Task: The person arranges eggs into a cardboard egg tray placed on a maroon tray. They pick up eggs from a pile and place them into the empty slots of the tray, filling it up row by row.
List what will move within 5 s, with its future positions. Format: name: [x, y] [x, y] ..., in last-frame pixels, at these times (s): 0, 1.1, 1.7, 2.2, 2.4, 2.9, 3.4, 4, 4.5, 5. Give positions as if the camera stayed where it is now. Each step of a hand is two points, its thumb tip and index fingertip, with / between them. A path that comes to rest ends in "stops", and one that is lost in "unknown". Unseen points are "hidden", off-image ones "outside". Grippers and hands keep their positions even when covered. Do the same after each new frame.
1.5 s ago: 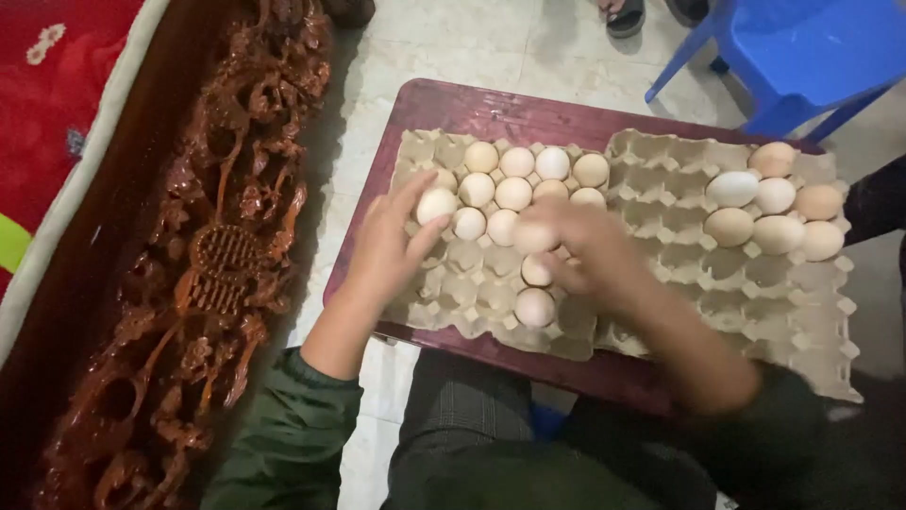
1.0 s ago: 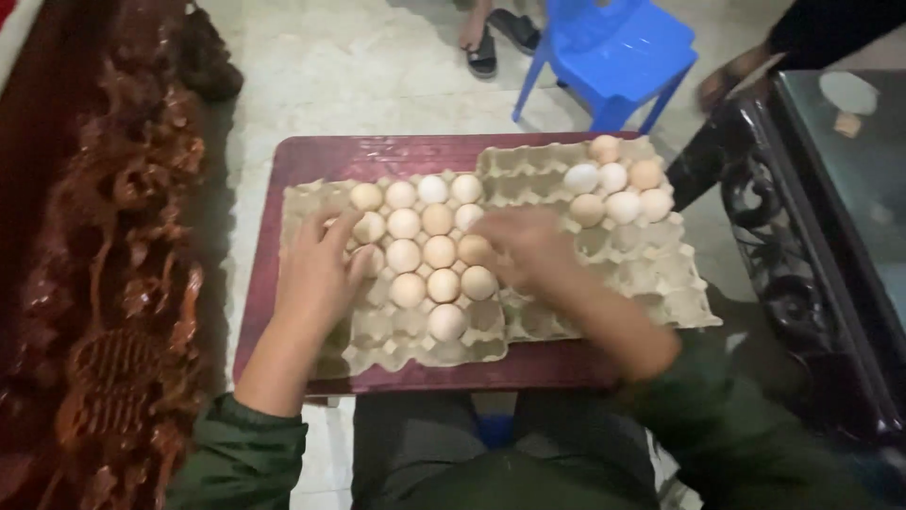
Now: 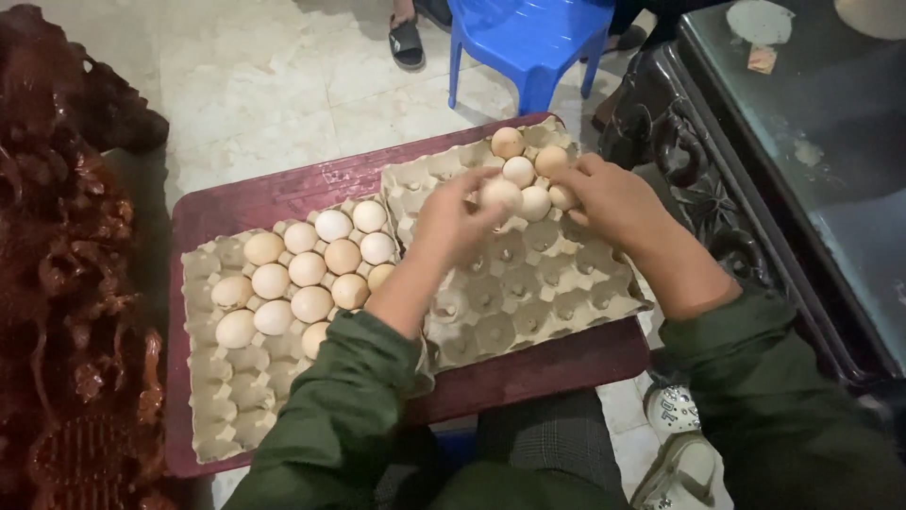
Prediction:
white egg: [484, 180] [484, 180] [484, 180] [484, 180] [484, 180] [484, 180] [468, 162] [446, 139] [307, 208] [114, 304]
pinkish brown egg: [507, 142] [507, 142] [507, 142] [507, 142] [507, 142] [507, 142] [507, 142] [507, 142] [365, 195] [152, 275]
pale egg: [518, 171] [518, 171] [518, 171] [518, 171] [518, 171] [518, 171] [519, 171] [578, 146] [564, 208] [568, 202]
cream egg: [500, 197] [402, 220] [272, 357] stops
beige egg: [534, 203] hidden [430, 303] [360, 345] [336, 359] [285, 390] stops
light brown egg: [562, 195] hidden hidden hidden hidden [243, 404] stops
brown egg: [551, 160] [547, 164] [399, 286] [315, 384] [317, 382] [324, 377] stops
left hand: [503, 211]/[497, 172] [407, 248]/[400, 204] [263, 393]/[246, 351] [226, 398]/[202, 376] [212, 411]/[196, 383] [188, 406]/[162, 384] [503, 194]/[498, 150] [447, 109]/[457, 110] [518, 141]/[503, 127] [151, 298]/[156, 266]
right hand: [571, 215]/[549, 183] [555, 189]/[555, 165] [382, 344]/[372, 287] [306, 417]/[298, 378] [238, 427]/[215, 394] [310, 338]/[302, 303] [505, 175]/[507, 157] [595, 140]/[581, 123] [578, 172]/[564, 179] [562, 179]/[559, 180]

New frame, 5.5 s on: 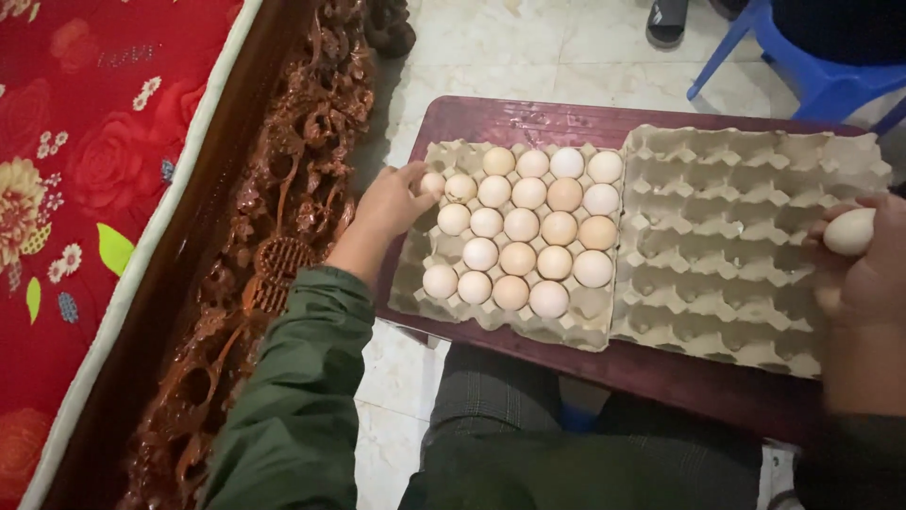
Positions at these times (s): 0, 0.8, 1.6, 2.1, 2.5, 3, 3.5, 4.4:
white egg: [419, 184] [426, 216] stops
pale egg: [851, 231] [675, 209] [453, 250] stops
light brown egg: [440, 280] [440, 280] [440, 280] [440, 280] [440, 280] [452, 286] [660, 285] hidden
pale pink egg: [548, 299] [548, 299] [548, 299] [548, 299] [548, 306] [653, 278] [710, 290] [711, 290]
left hand: [437, 195]/[430, 170] [380, 235]/[398, 222] [387, 238]/[399, 231] [398, 271]/[401, 262] [413, 289]/[396, 264] [461, 315]/[469, 281] [663, 311]/[695, 272] [516, 327]/[528, 285]
right hand: [872, 203]/[860, 203] [631, 246]/[642, 218] [505, 338]/[501, 312] [573, 386]/[566, 368] [550, 337]/[542, 311] [646, 313]/[660, 269] [705, 312]/[727, 287] [586, 281]/[598, 256]

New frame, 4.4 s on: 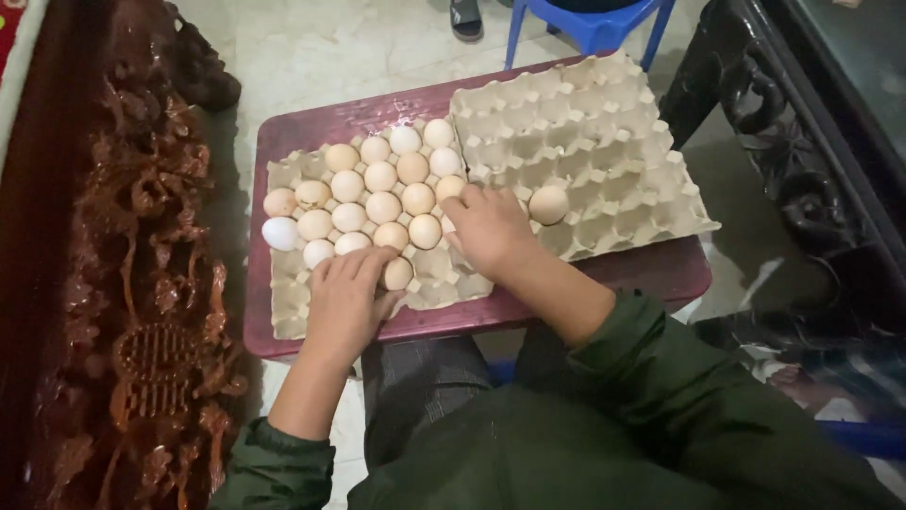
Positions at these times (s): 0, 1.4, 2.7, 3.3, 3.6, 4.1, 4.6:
beige egg: hidden [360, 279] [495, 154] stops
brown egg: [396, 272] [501, 183] stops
beige egg: [452, 222] [537, 174] stops
light brown egg: [425, 231] hidden [529, 142] stops
tan egg: [391, 237] [391, 237] hidden hidden [426, 197] [483, 121] [479, 123]
brown egg: [450, 188] [450, 188] hidden [454, 177] [525, 108] [519, 114] [519, 114]
left hand: [401, 299]/[396, 255] [365, 300]/[349, 260] [497, 157]/[496, 131] [423, 246]/[427, 210] [434, 209]/[432, 167] [470, 117]/[482, 99] [373, 223]/[379, 184]
right hand: [449, 235]/[450, 208] [400, 247]/[385, 220] [538, 136]/[542, 104] [450, 185]/[443, 149] [509, 113]/[527, 83] [511, 130]/[500, 109] [408, 213]/[403, 186]

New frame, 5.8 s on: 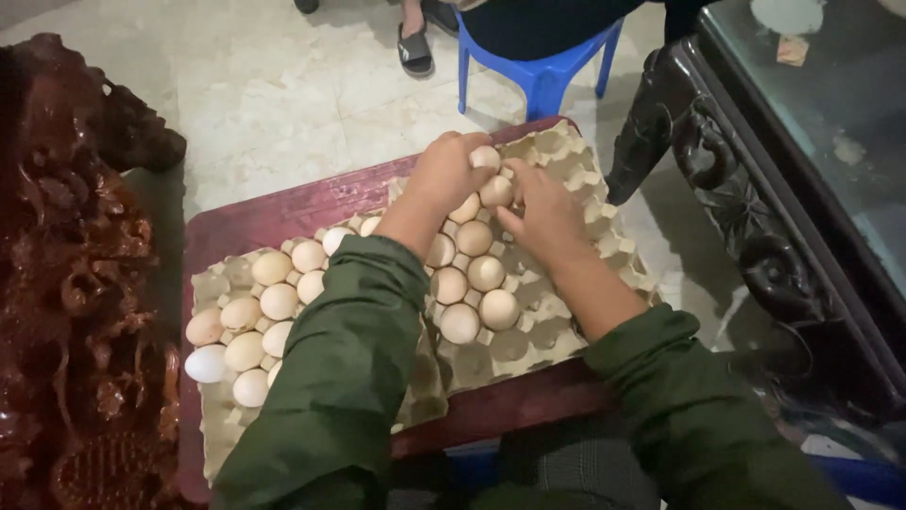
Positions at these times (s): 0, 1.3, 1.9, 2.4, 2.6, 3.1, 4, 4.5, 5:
cream egg: [291, 372] [291, 372] [291, 372] [291, 372] [291, 372] [291, 372] [289, 384] [292, 398] [295, 414]
brown egg: hidden [357, 266] [504, 233] stops
pale egg: hidden [445, 205] [540, 214] [542, 222] stops
off-white egg: [338, 241] [338, 241] [338, 241] [345, 242] [332, 236] [402, 249] [518, 271] stops
cream egg: [370, 233] [370, 233] [370, 233] [363, 237] [387, 210] [554, 255] stops
pale egg: [314, 287] [314, 287] [314, 287] [314, 287] [314, 287] [314, 287] [311, 294] [323, 298] [453, 302]
cream egg: [279, 339] [279, 339] [279, 339] [279, 339] [279, 339] [279, 339] [279, 339] [279, 339] [400, 320]
left hand: [493, 170]/[491, 141] [360, 299]/[349, 252] [455, 249]/[450, 224] [338, 265]/[346, 227] [335, 264]/[329, 219] [524, 286]/[522, 255] [269, 424]/[265, 384] [218, 436]/[202, 421] [249, 410]/[223, 415]
right hand: [499, 210]/[505, 162] [438, 246]/[440, 189] [517, 216]/[527, 180] [365, 243]/[346, 220] [384, 240]/[368, 195] [551, 270]/[546, 243] [304, 319]/[283, 296] [274, 301]/[269, 293] [258, 350]/[259, 350]

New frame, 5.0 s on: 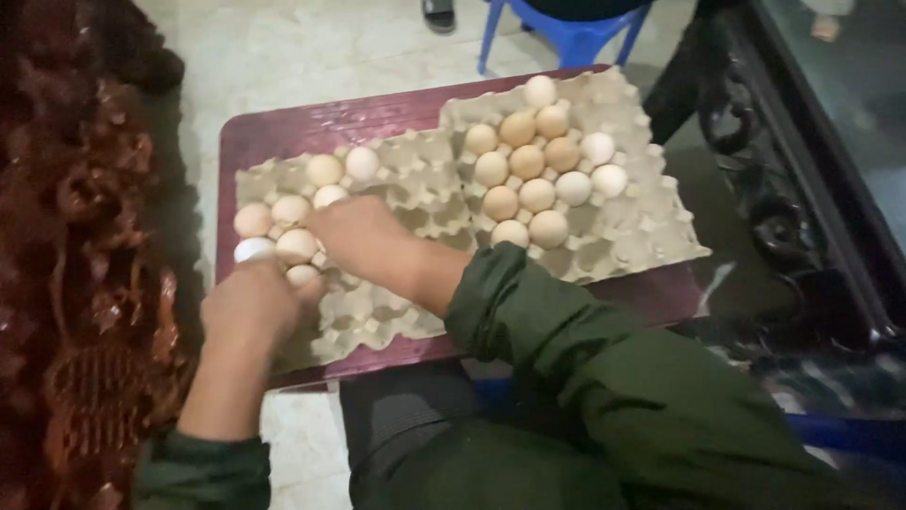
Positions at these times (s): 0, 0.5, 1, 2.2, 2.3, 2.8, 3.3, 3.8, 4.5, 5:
pale egg: [302, 278] [415, 250] hidden hidden hidden hidden [581, 222] stops
cream egg: [370, 286] [383, 295] hidden [618, 214] stops
pale egg: [527, 196] [668, 208] [684, 181] [629, 138] stops
cream egg: [466, 216] [637, 193] hidden [655, 205] stops
cream egg: [330, 198] [330, 198] [330, 198] [338, 200] [342, 200] [307, 197] [239, 288] [305, 253] [587, 96] [583, 117]
pale pink egg: [361, 163] [361, 163] [361, 163] [361, 163] [361, 163] [371, 123] hidden hidden hidden hidden
tan egg: [324, 170] [324, 170] [324, 170] [324, 170] [324, 170] [324, 170] [315, 176] [609, 61] [603, 85] [600, 78]
left hand: [324, 279]/[290, 288] [425, 259]/[423, 256] [604, 224]/[595, 205] [341, 214]/[326, 176] [336, 221]/[332, 182] [309, 213]/[280, 169] [210, 248]/[223, 242] [290, 202]/[305, 202] [619, 95]/[617, 65] [559, 109]/[559, 82]
right hand: [324, 231]/[325, 233] [631, 214]/[644, 171] [676, 164]/[683, 146] [506, 147]/[504, 118] [388, 173]/[373, 137] [365, 116]/[350, 94] [313, 175]/[315, 167] [593, 77]/[617, 58] [609, 60]/[622, 49] [604, 86]/[618, 83]

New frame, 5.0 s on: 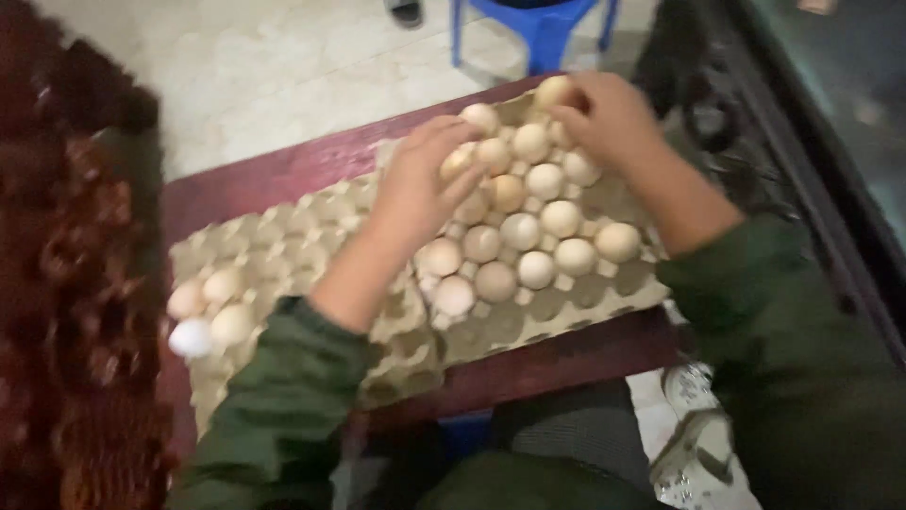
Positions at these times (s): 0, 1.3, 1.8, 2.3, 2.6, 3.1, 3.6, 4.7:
white egg: [191, 337] [191, 337] [191, 337] [188, 349] [242, 374] [478, 336] stops
pinkish brown egg: [187, 299] [159, 315] [136, 368] [170, 395] [198, 416] [309, 371] [410, 329] [504, 340]
stained egg: [224, 285] [198, 297] [298, 312] [428, 331] [527, 346] [610, 280] [685, 218] [587, 243]
cream egg: [232, 324] [232, 324] [232, 324] [214, 334] [494, 315] [555, 310] stops
left hand: [483, 165]/[480, 133] [144, 327]/[144, 300] [150, 375]/[148, 338] [187, 378]/[187, 328] [255, 423]/[234, 356] [474, 370]/[471, 329] [394, 293]/[415, 274] [482, 445]/[481, 435]
right hand: [553, 111]/[569, 104] [177, 323]/[168, 304] [222, 354]/[211, 314] [216, 358]/[213, 327] [475, 367]/[486, 292] [546, 346]/[557, 301] [656, 229]/[693, 177] [560, 345]/[568, 310]

